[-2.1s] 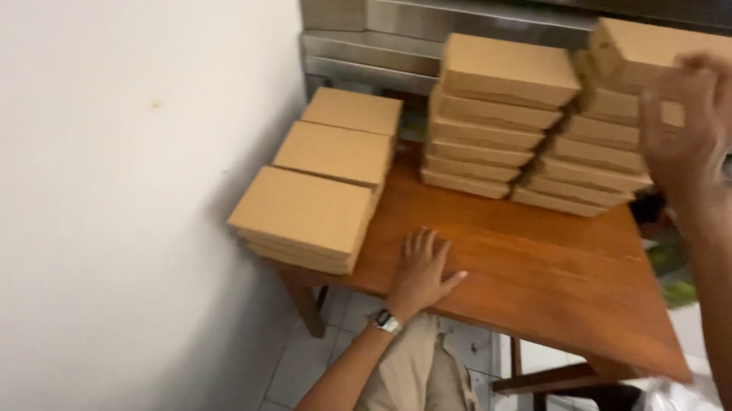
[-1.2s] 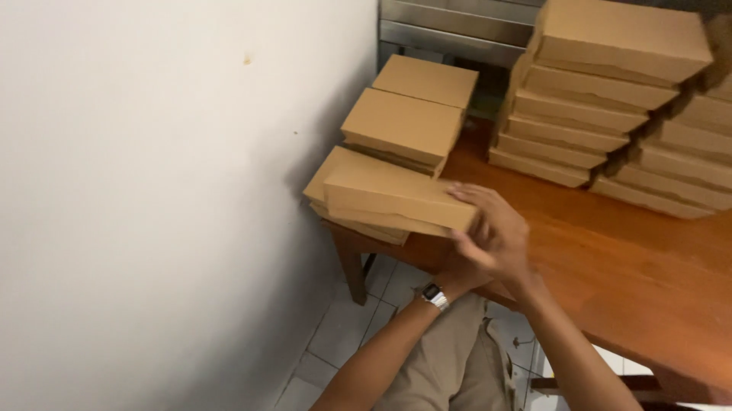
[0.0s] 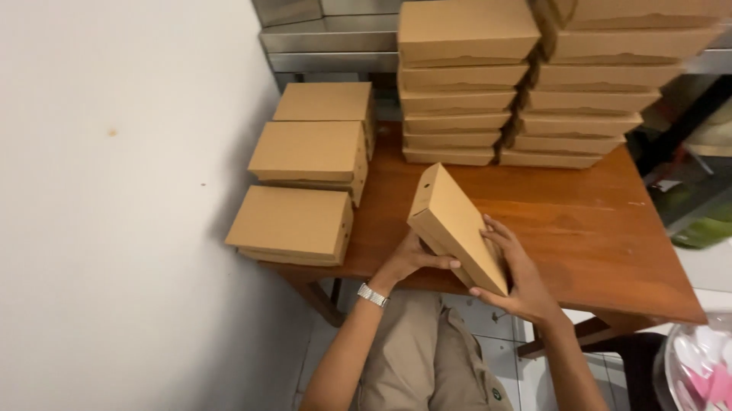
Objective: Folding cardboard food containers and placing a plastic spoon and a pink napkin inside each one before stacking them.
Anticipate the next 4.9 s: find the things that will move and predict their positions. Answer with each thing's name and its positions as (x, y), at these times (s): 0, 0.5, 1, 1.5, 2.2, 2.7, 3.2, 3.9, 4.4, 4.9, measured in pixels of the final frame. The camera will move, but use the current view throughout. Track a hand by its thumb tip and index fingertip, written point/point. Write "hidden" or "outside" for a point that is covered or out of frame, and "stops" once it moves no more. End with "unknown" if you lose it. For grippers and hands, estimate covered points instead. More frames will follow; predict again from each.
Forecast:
brown cardboard food box: (457, 231) (483, 222) (483, 240) (514, 217) (490, 216) (458, 196) (459, 192) (467, 192) stops
left hand: (457, 274)/(453, 212) (450, 275)/(453, 222) (425, 294)/(436, 247) (400, 204)/(439, 182) (451, 167)/(446, 165) (419, 168)/(413, 186) (423, 167)/(418, 181) (429, 166)/(419, 183) (430, 165)/(424, 180) (430, 167)/(418, 183)
right hand: (467, 294)/(479, 234) (566, 239)/(535, 212) (603, 216)/(543, 210) (586, 223)/(582, 211) (564, 198)/(557, 188) outside outside outside outside outside

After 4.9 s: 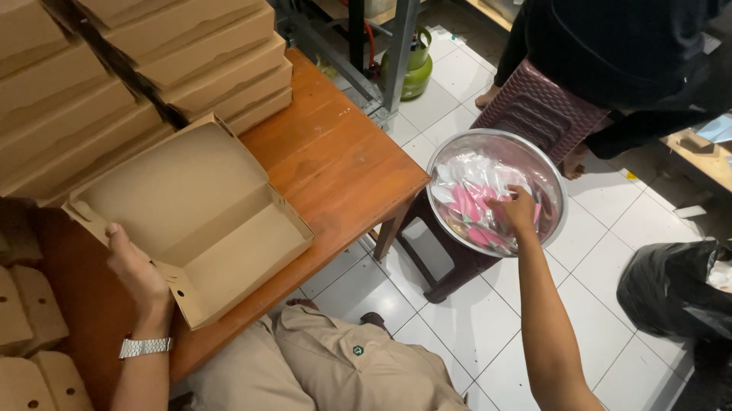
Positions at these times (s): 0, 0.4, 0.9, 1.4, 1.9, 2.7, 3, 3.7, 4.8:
brown cardboard food box: (192, 219) (193, 219) (197, 218) (215, 219) (227, 210) (202, 218) (199, 213) (220, 216) (215, 224)
wrapped plastic spoon with pink napkin: hidden (518, 194) (512, 191) (395, 202) (249, 199) (238, 227) (234, 249) stops
left hand: (114, 230)/(119, 257) (112, 228)/(121, 259) (117, 228)/(138, 230) (114, 216)/(140, 211) (131, 220)/(173, 216) (102, 230)/(151, 248) (99, 230)/(149, 247) (122, 230)/(157, 253) (123, 270)/(112, 264)
right hand: (485, 199)/(508, 186) (506, 190)/(518, 183) (513, 181)/(509, 179) (426, 170)/(355, 145) (220, 194)/(172, 149) (214, 245)/(200, 222) (208, 275)/(210, 260) (262, 174)/(271, 170) (265, 178)/(270, 177)

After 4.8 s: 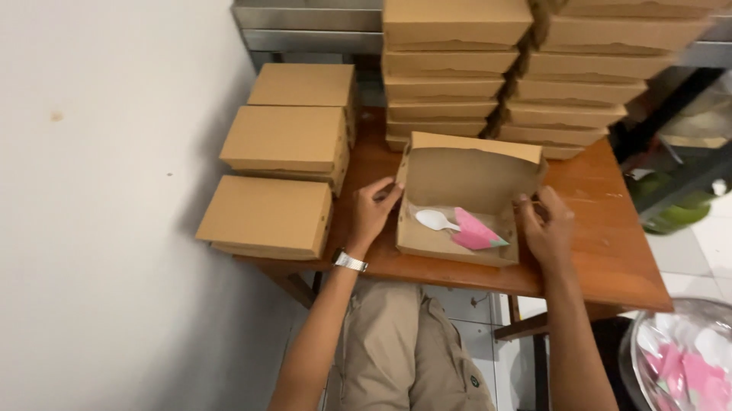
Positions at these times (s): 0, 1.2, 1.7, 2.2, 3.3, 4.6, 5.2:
brown cardboard food box: (467, 200) (482, 264) (479, 277) (469, 274) (457, 210) (481, 217) (456, 224)
left hand: (403, 185)/(394, 177) (511, 249)/(502, 200) (478, 236)/(505, 170) (483, 256)/(477, 165) (423, 221)/(421, 161) (454, 252)/(454, 173) (466, 248)/(477, 201)
right hand: (522, 196)/(526, 198) (513, 238)/(528, 214) (523, 235)/(522, 208) (538, 229)/(510, 225) (475, 258)/(460, 238) (539, 252)/(527, 189) (498, 210)/(468, 201)

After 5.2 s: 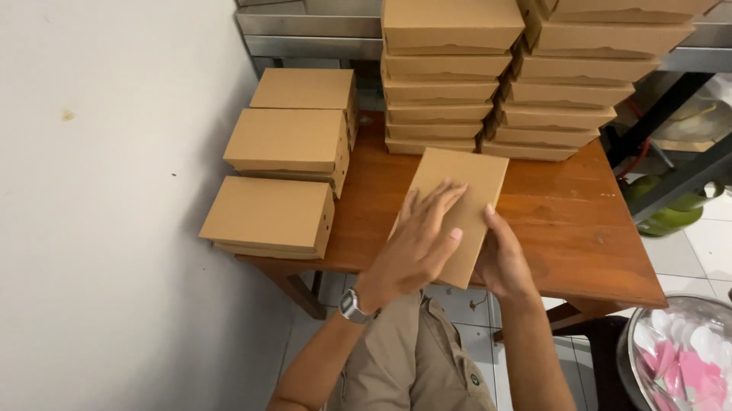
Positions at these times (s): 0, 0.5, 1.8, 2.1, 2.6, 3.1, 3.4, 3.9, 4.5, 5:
brown cardboard food box: (452, 215) (468, 203) (469, 182) (462, 168) (441, 167) (446, 153) (442, 151) (477, 154) (427, 173) (419, 164)
left hand: (461, 235)/(471, 190) (431, 229)/(418, 182) (410, 166)/(429, 148) (408, 144)/(439, 138) (400, 143)/(433, 141) (382, 131)/(429, 133) (371, 135)/(413, 131) (402, 139)/(426, 145) (407, 145)/(429, 153) (397, 153)/(431, 160)
right hand: (492, 201)/(464, 195) (477, 230)/(508, 199) (488, 157)/(463, 166) (479, 148)/(458, 157) (485, 156)/(468, 152) (461, 176)/(515, 149) (472, 165)/(512, 136) (500, 164)/(554, 144) (451, 197)/(475, 146) (452, 180)/(444, 174)

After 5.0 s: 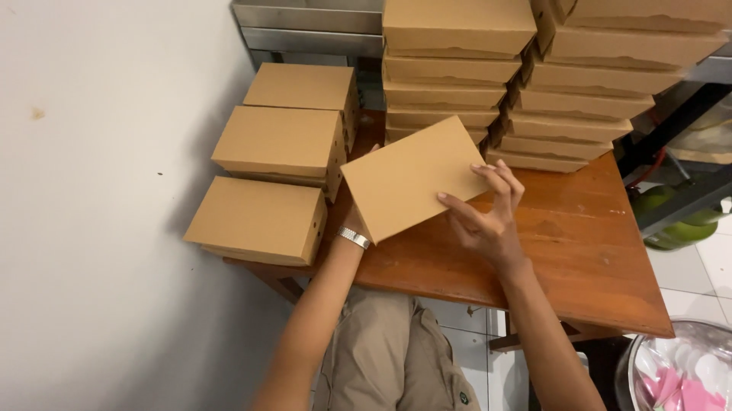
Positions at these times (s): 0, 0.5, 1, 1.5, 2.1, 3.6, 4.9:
brown cardboard food box: (416, 178) (419, 182) (443, 176) (494, 189) outside outside outside
brown cardboard food box: (278, 139) (278, 139) (278, 139) (278, 139) (278, 139) (278, 139) (445, 248)
left hand: (394, 164)/(431, 172) (412, 175)/(440, 176) (421, 172)/(427, 166) (467, 223)/(463, 174) (439, 15)/outside (388, 239)/(398, 233) (400, 244)/(434, 249)
right hand: (449, 201)/(440, 196) (449, 225)/(459, 197) (494, 170)/(469, 179) (468, 203)/(493, 166) (470, 189)/(465, 177) (449, 204)/(449, 199) (531, 186)/(455, 172)

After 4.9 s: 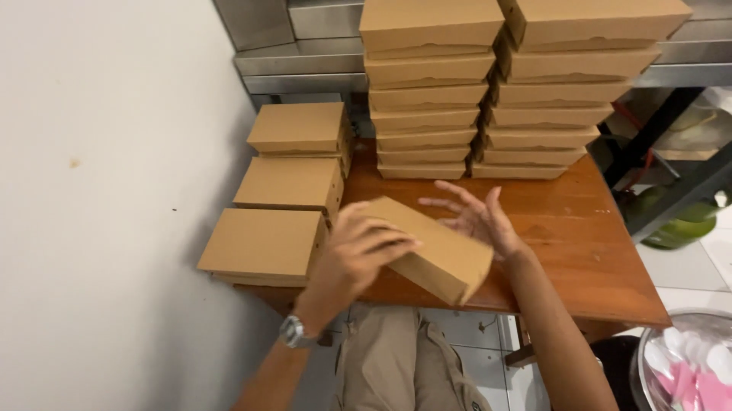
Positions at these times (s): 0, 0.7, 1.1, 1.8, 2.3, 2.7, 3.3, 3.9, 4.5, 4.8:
brown cardboard food box: (428, 249) (458, 200) (452, 200) (440, 198) (493, 224) (493, 228) (489, 219) (491, 213) stops
left hand: (386, 248)/(416, 249) (470, 177)/(435, 146) (437, 163)/(430, 138) (377, 162)/(402, 155) (432, 191)/(442, 190) (463, 220)/(471, 185) (463, 211)/(469, 174) (465, 210)/(470, 175) (463, 209)/(469, 174) (459, 206)/(465, 172)
right hand: (500, 187)/(435, 183) (481, 200)/(461, 174) (465, 200)/(460, 167) (521, 199)/(510, 174) (569, 224)/(563, 199) (586, 222)/(594, 195) (660, 381)/(714, 395) (718, 388)/outside outside outside

